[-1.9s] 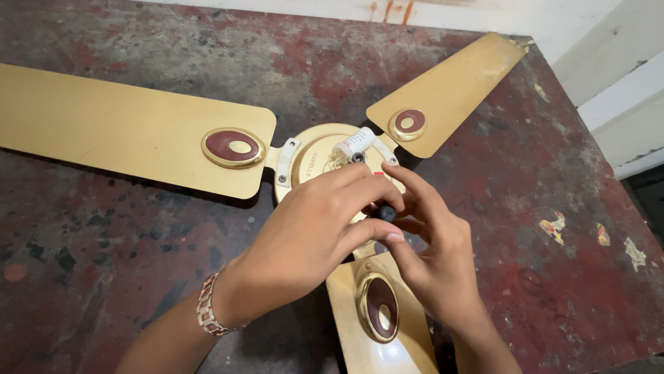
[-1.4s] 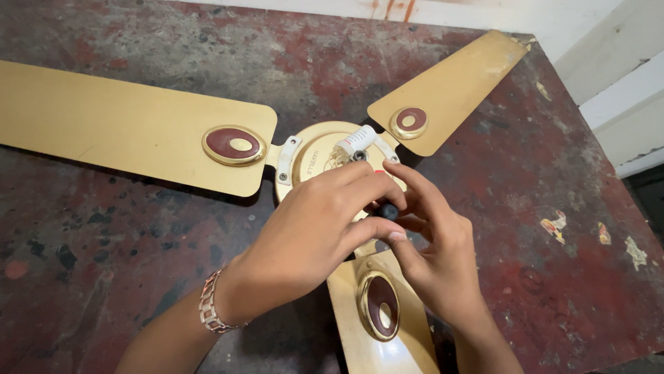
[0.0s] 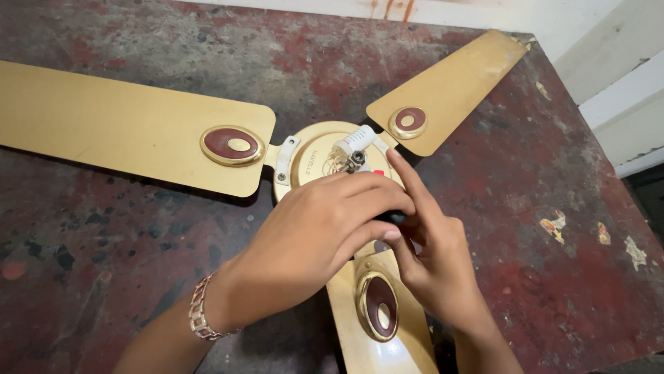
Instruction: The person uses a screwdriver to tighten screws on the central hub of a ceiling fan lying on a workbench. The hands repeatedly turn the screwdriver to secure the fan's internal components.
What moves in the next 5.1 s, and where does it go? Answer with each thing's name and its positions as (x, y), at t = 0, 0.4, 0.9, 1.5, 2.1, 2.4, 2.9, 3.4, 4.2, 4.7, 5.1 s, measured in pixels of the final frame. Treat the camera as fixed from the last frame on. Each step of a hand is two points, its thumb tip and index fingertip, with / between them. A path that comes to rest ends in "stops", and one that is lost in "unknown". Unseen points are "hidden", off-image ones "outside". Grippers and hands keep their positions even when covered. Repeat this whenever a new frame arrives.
black-handled screwdriver: (393, 217) (390, 221) (379, 220) (384, 217) (383, 214) (387, 221) (390, 225) (381, 226) (385, 213) (377, 225) (383, 217)
left hand: (395, 236)/(407, 208) (391, 233)/(400, 210) (399, 242)/(402, 206) (389, 231)/(395, 206) (384, 227)/(393, 210) (399, 243)/(392, 209) (395, 241)/(405, 224) (403, 249)/(390, 217) (390, 227)/(384, 199) (399, 250)/(375, 211) (380, 227)/(395, 208)
right hand: (381, 227)/(397, 155) (377, 232)/(413, 145) (390, 234)/(392, 162) (378, 228)/(396, 162) (364, 241)/(394, 155) (389, 240)/(395, 162) (376, 234)/(396, 159) (397, 249)/(390, 171) (372, 241)/(390, 158) (389, 236)/(383, 181) (376, 230)/(389, 159)

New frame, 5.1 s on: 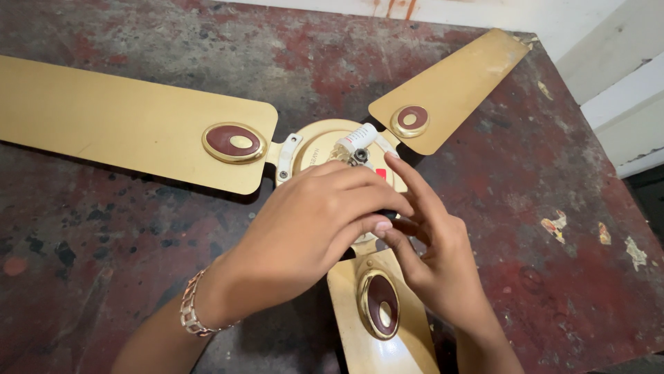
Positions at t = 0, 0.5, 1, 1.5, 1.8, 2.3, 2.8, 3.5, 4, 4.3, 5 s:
left hand: (384, 225)/(400, 206) (399, 242)/(389, 208) (394, 236)/(403, 217) (408, 246)/(388, 205) (410, 249)/(402, 201) (399, 235)/(397, 212) (409, 239)/(415, 192) (390, 222)/(404, 198) (406, 231)/(400, 187) (396, 230)/(410, 210) (407, 240)/(380, 201)
right hand: (379, 228)/(393, 157) (389, 234)/(392, 172) (378, 234)/(400, 155) (395, 240)/(390, 170) (399, 243)/(404, 154) (373, 237)/(401, 153) (395, 231)/(412, 147) (376, 236)/(417, 144) (400, 226)/(403, 167) (386, 222)/(413, 154) (395, 229)/(405, 146)

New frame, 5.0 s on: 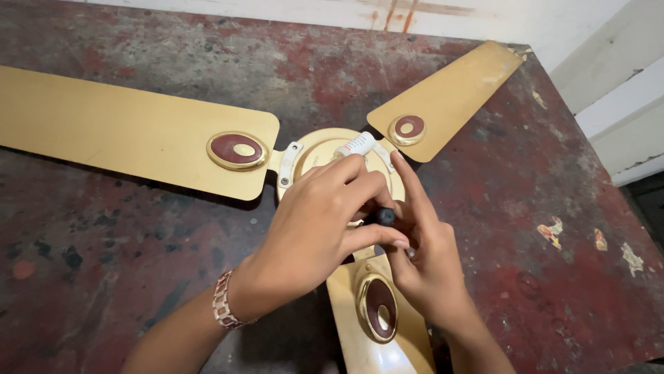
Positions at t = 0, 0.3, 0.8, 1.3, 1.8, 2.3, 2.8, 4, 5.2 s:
left hand: (402, 244)/(376, 206) (405, 245)/(394, 203) (376, 227)/(401, 209) (403, 245)/(391, 200) (394, 241)/(396, 221) (404, 243)/(386, 209) (391, 231)/(405, 208) (401, 238)/(413, 204) (401, 248)/(412, 210)
right hand: (391, 233)/(399, 154) (381, 231)/(398, 164) (378, 226)/(391, 163) (391, 238)/(392, 170) (378, 237)/(393, 167) (389, 235)/(391, 168) (382, 227)/(398, 171) (388, 226)/(397, 167) (386, 233)/(400, 180)

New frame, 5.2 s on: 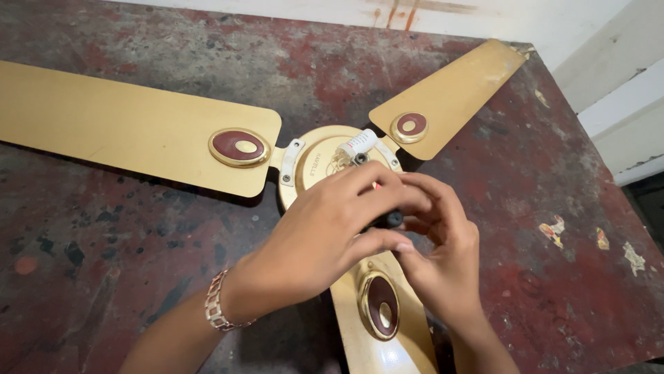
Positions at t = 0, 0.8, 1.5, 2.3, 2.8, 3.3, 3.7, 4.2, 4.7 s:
black-handled screwdriver: (389, 219) (386, 219) (385, 215) (390, 219) (392, 213) (426, 198) (424, 197) (446, 192) (558, 189)
left hand: (404, 248)/(416, 209) (410, 243)/(391, 202) (396, 235)/(396, 197) (395, 238)/(403, 218) (400, 234)/(395, 200) (383, 212)/(350, 200) (351, 246)/(358, 242) (370, 244)/(372, 236) (437, 251)/(445, 246)
right hand: (388, 232)/(403, 179) (382, 232)/(392, 177) (384, 233)/(393, 169) (386, 230)/(398, 173) (391, 227)/(392, 170) (426, 204)/(443, 153) (424, 207)/(435, 158) (446, 197)/(470, 151) (554, 198)/(617, 155)

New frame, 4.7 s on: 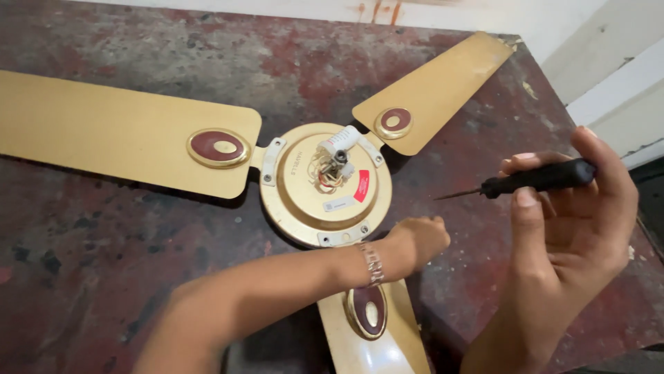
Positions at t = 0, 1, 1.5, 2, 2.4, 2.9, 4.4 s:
black-handled screwdriver: (524, 180) (480, 183) (407, 175) (407, 178) (406, 179) (404, 189) (406, 207)
left hand: (421, 247)/(430, 242) (357, 214)/(354, 212) (414, 195)/(401, 164) (412, 198)/(398, 168) (411, 198)/(401, 168) (412, 205)/(400, 176) (422, 240)/(425, 198)
right hand: (521, 189)/(577, 146) (471, 179)/(528, 138) (404, 194)/(410, 154) (400, 194)/(407, 156) (402, 196)/(407, 156) (404, 202)/(410, 165) (421, 224)/(408, 176)

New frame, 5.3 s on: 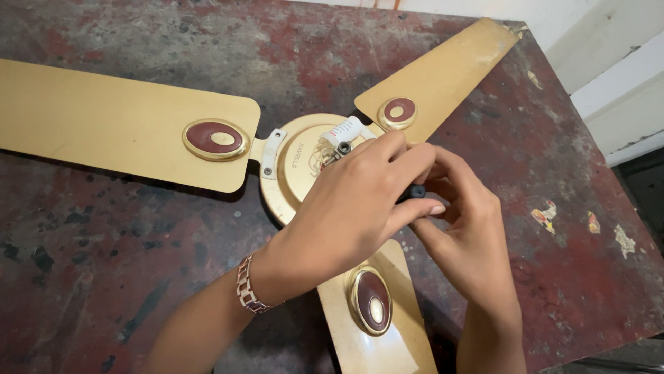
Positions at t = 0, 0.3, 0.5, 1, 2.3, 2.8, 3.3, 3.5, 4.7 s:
black-handled screwdriver: (413, 192) (421, 194) (418, 188) (408, 193) (417, 191) (417, 196) (414, 195) (416, 197) (393, 197)
left hand: (437, 207)/(425, 169) (432, 208)/(446, 179) (419, 202)/(427, 180) (429, 210)/(428, 170) (417, 204)/(426, 184) (429, 215)/(421, 185) (429, 217)/(437, 181) (423, 212)/(431, 196) (421, 186)/(418, 173)
right hand: (415, 211)/(419, 152) (417, 204)/(423, 151) (411, 201)/(419, 150) (412, 210)/(415, 147) (411, 206)/(413, 153) (417, 211)/(416, 167) (415, 208)/(423, 155) (410, 207)/(419, 154) (401, 193)/(434, 131)

